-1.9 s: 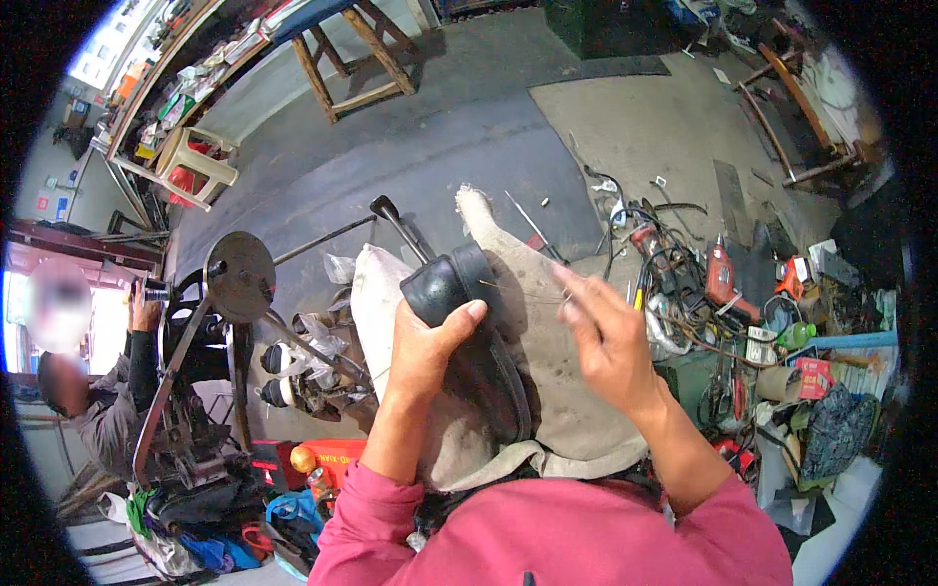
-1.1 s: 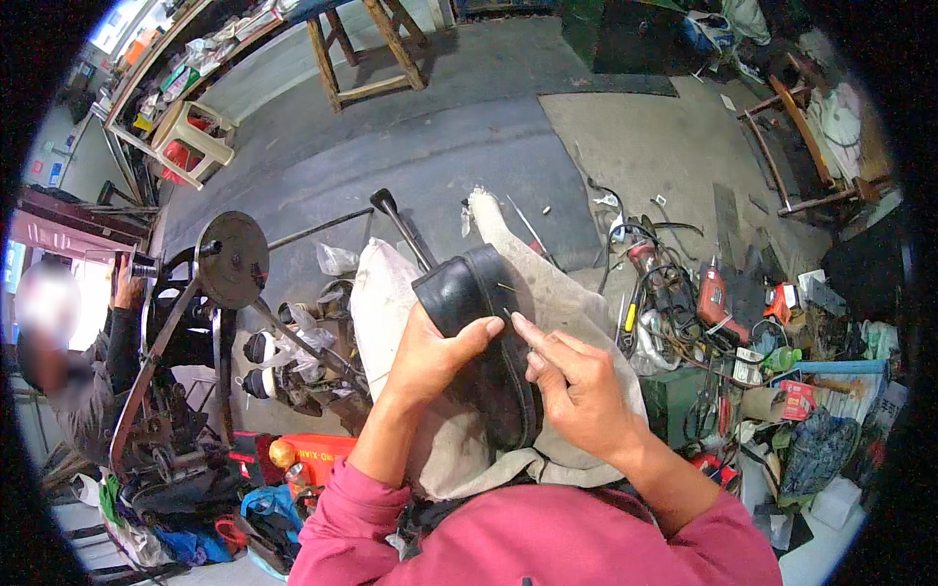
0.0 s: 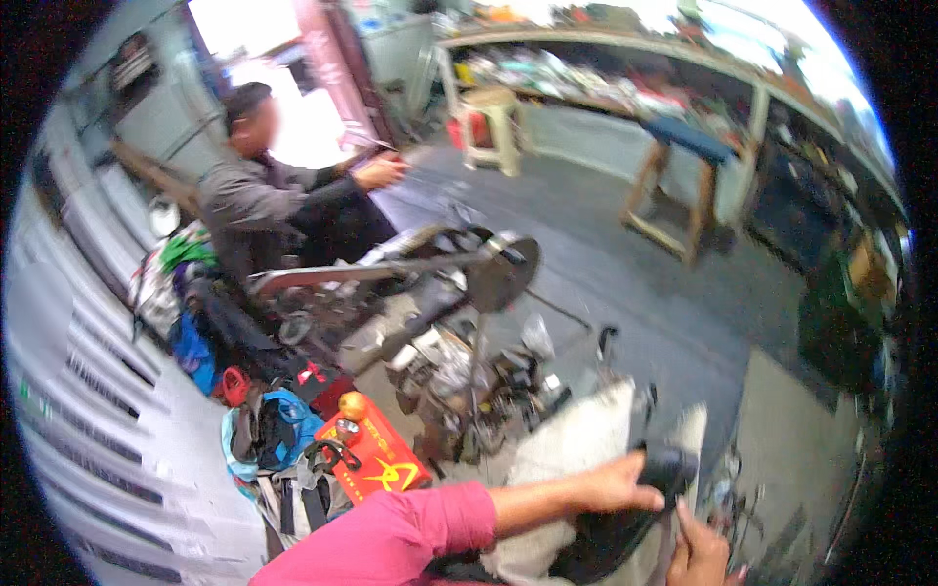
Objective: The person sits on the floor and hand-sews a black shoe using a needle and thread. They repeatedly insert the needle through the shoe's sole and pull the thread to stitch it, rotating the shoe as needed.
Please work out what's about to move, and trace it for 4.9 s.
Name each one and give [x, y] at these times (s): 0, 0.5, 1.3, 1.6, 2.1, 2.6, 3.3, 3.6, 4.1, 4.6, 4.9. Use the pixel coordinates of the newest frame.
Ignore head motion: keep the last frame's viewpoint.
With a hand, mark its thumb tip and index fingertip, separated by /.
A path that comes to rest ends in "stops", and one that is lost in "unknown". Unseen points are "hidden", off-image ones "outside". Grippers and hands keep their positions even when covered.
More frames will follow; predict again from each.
black leather shoe: [623, 520] [671, 461] [649, 496] [629, 520] [633, 509] [632, 508] [632, 509] [633, 510] [639, 489] [649, 504] [677, 489]
left hand: [665, 506]/[671, 485] [662, 507]/[667, 493] [666, 504]/[679, 483] [657, 507]/[670, 489] [649, 500]/[664, 479] [650, 498]/[665, 475] [648, 499]/[663, 477] [649, 506]/[666, 481] [645, 503]/[665, 482] [652, 514]/[666, 500] [653, 519]/[651, 514]
right hand: [677, 537]/[675, 503] [687, 535]/[679, 506] [686, 537]/[680, 505] [677, 538]/[678, 507] [662, 544]/[674, 505] [661, 549]/[680, 507] [652, 546]/[670, 505] [671, 548]/[677, 509] [684, 529]/[678, 507] [691, 521]/[680, 505] [689, 506]/[681, 497]

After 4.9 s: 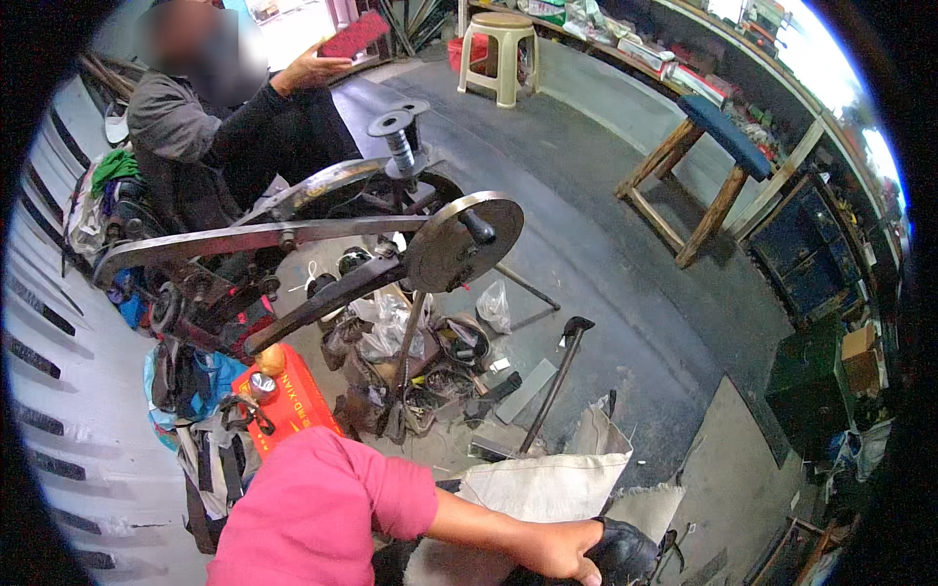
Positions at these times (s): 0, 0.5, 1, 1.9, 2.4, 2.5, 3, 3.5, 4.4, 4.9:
black leather shoe: [616, 557] [613, 565] outside outside [585, 580] [586, 577] [594, 583] [610, 566] [596, 575] [581, 577]
left hand: [581, 585]/[580, 573] outside/[601, 580] outside/[591, 577] [588, 569]/[591, 560] [597, 562]/[613, 558] [595, 557]/[606, 553] outside/[574, 573] outside/[576, 575] [598, 579]/[584, 558] [607, 560]/[599, 547]
right hand: outside outside outside outside outside outside outside [614, 583]/[635, 585] outside outside

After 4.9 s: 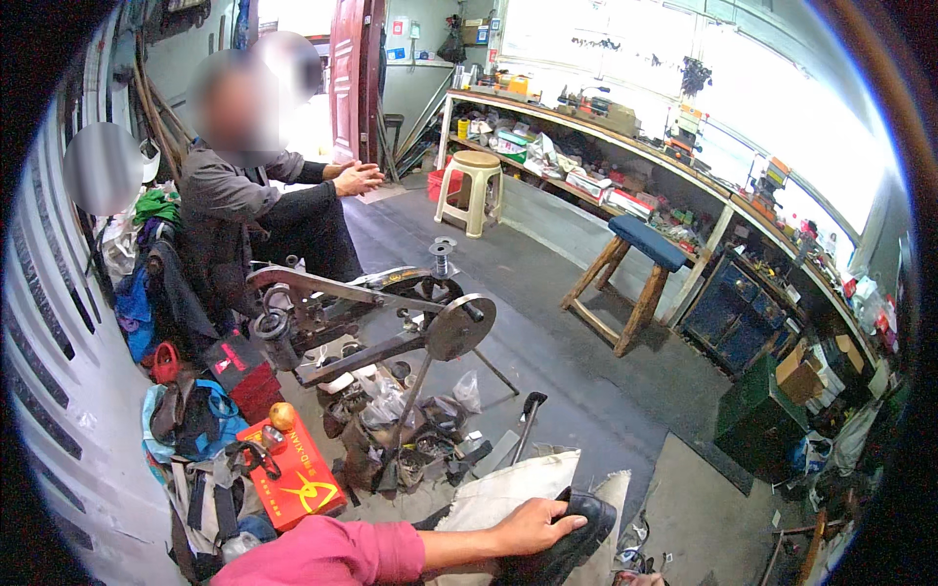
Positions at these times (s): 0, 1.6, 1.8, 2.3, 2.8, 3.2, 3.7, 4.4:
black leather shoe: [569, 545] [568, 554] [558, 561] [543, 568] [541, 568] [558, 559] stops
stitching awl needle: hidden [594, 555] [587, 560] [592, 565] [578, 568] [594, 537] [591, 541] [665, 583]
sewing thread: hidden [590, 538] [588, 539] [589, 531] [590, 523] [591, 516] [591, 512] [601, 528]
left hand: [584, 521]/[576, 522] [576, 534]/[591, 530] [571, 533]/[590, 528] [582, 542]/[595, 533] [583, 531]/[590, 525] [579, 528]/[587, 522] [581, 524]/[584, 519] [586, 519]/[589, 513]
right hand: [639, 579]/outside [590, 561]/[589, 549] [592, 561]/[585, 550] [602, 560]/[602, 548] [573, 577]/[579, 565] [588, 552]/[594, 538] [588, 552]/[593, 543] [697, 572]/[697, 558]

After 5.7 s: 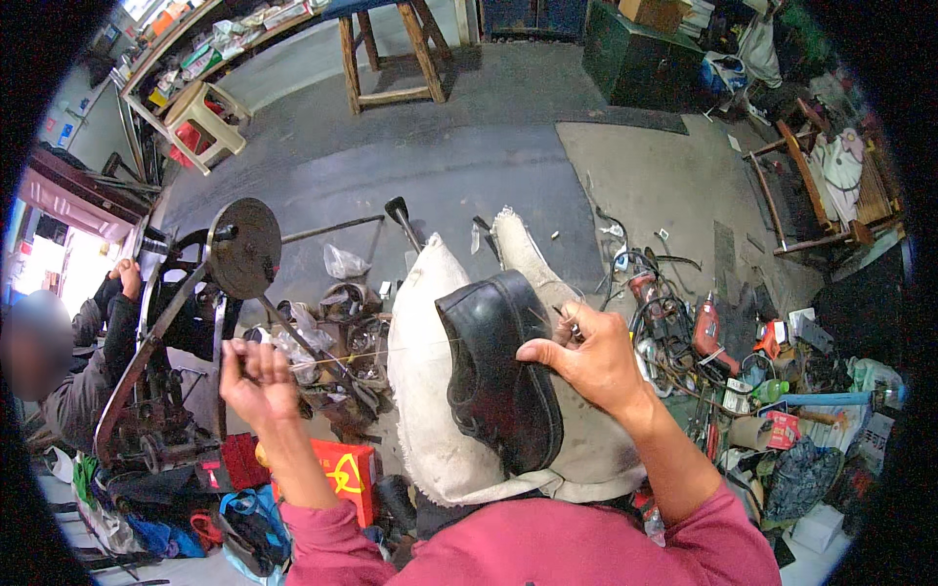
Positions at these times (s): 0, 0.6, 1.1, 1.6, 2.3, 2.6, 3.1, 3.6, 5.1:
black leather shoe: [498, 369] [495, 369] [517, 367] [538, 363] [504, 380] [497, 381] [497, 379] [498, 380] [498, 340]
stitching awl needle: [572, 328] [556, 334] [582, 329] [600, 339] [665, 280] [659, 326] [654, 350] [534, 348] [527, 345]
sewing thread: [344, 357] [381, 403] hidden hidden [586, 312] [570, 328] [531, 332] stops
left hand: [220, 342]/[236, 350] [287, 397]/[296, 407] [361, 393]/[331, 376] [557, 368]/[535, 346] [518, 366]/[517, 333] [511, 365]/[511, 326] [515, 365]/[512, 324] [512, 364]/[512, 327] [508, 370]/[523, 311]
right hand: [523, 354]/[567, 343] [517, 345]/[555, 341] [560, 331]/[580, 334] [566, 348]/[572, 353] [646, 271]/[640, 275] [662, 307]/[646, 298] [659, 362]/[656, 340] [569, 393]/[547, 350] [557, 360]/[542, 346]

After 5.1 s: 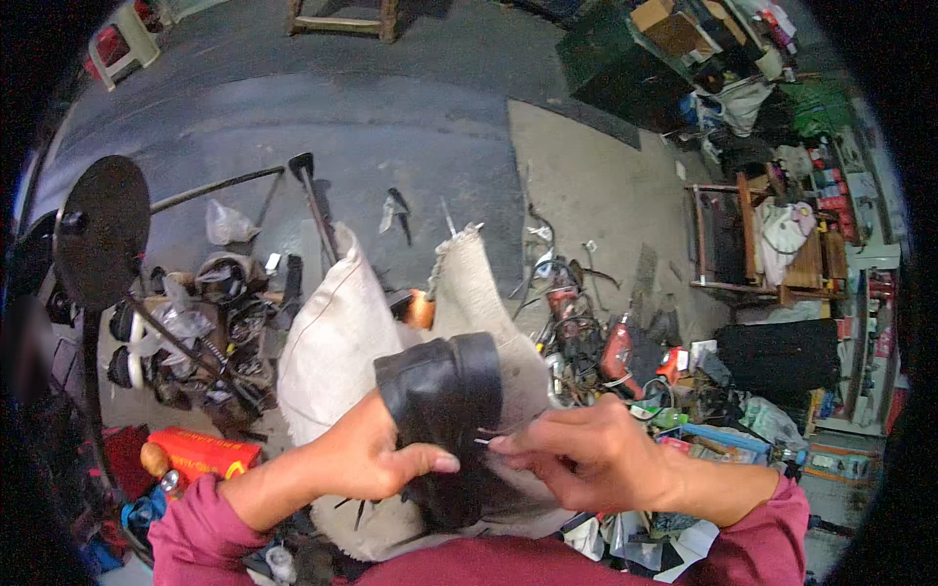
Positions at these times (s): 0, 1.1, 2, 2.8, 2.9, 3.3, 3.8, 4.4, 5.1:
black leather shoe: [443, 422] [453, 463] [467, 436] [474, 441] [473, 441] [474, 449] [456, 465] [454, 459] [440, 455]
stitching awl needle: [485, 441] [514, 434] [524, 409] [547, 401] [547, 398] [567, 376] [583, 456] [543, 425] [528, 418]
sewing thread: [487, 431] [400, 460] hidden hidden hidden hidden [515, 455] [500, 426] [392, 472]
left hand: [456, 462]/[476, 386] [362, 466]/[347, 462] [462, 413]/[475, 392] [485, 444]/[452, 442] [485, 441]/[452, 439] [482, 449]/[448, 443] [468, 436]/[468, 399] [485, 443]/[462, 388] [230, 436]/[268, 474]
right hand: [521, 462]/[508, 449] [526, 447]/[533, 427] [532, 418]/[545, 406] [509, 420]/[538, 404] [510, 418]/[538, 402] [548, 404]/[564, 381] [621, 446]/[571, 433] [500, 453]/[519, 434] [465, 446]/[504, 420]

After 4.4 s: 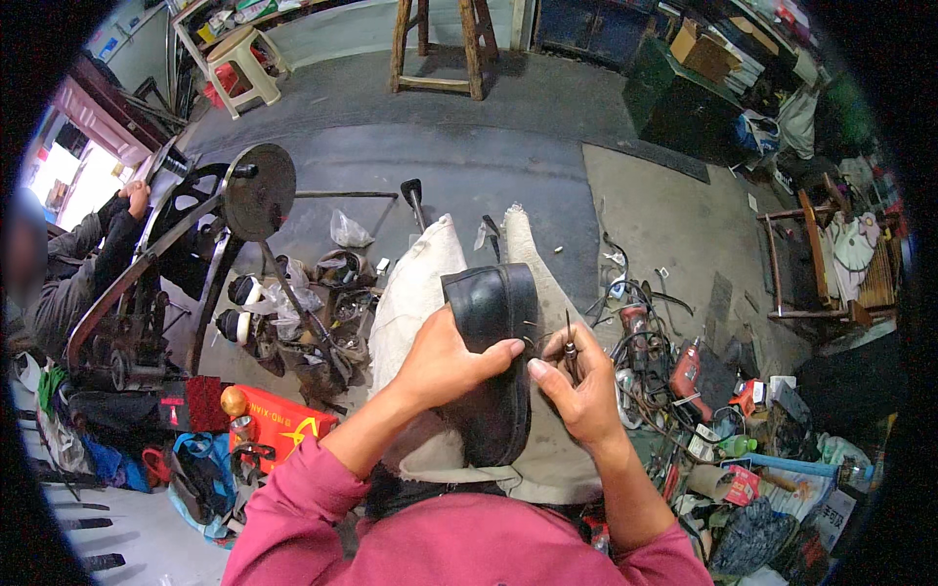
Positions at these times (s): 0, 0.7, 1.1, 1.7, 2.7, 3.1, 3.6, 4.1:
black leather shoe: [492, 369] [480, 358] [478, 357] [495, 368] [479, 361] [482, 359] [474, 353] [483, 361]
stitching awl needle: [570, 349] [555, 336] [556, 340] [535, 364] [619, 368] [565, 349] [549, 374] [536, 372]
sewing thread: [531, 337] [434, 340] [365, 309] [512, 340] [368, 308] [369, 300] [395, 343] [373, 340]
left hand: [517, 350]/[506, 312] [333, 280]/[345, 325] [266, 244]/[281, 281] [501, 352]/[510, 341] [218, 286]/[238, 286] [265, 239]/[284, 246] [255, 273]/[260, 283] [292, 321]/[276, 308]
right hand: [530, 366]/[550, 358] [500, 351]/[536, 338] [503, 353]/[541, 346] [537, 385]/[536, 360] [598, 356]/[585, 368] [508, 366]/[549, 362] [507, 367]/[549, 381] [512, 365]/[539, 378]

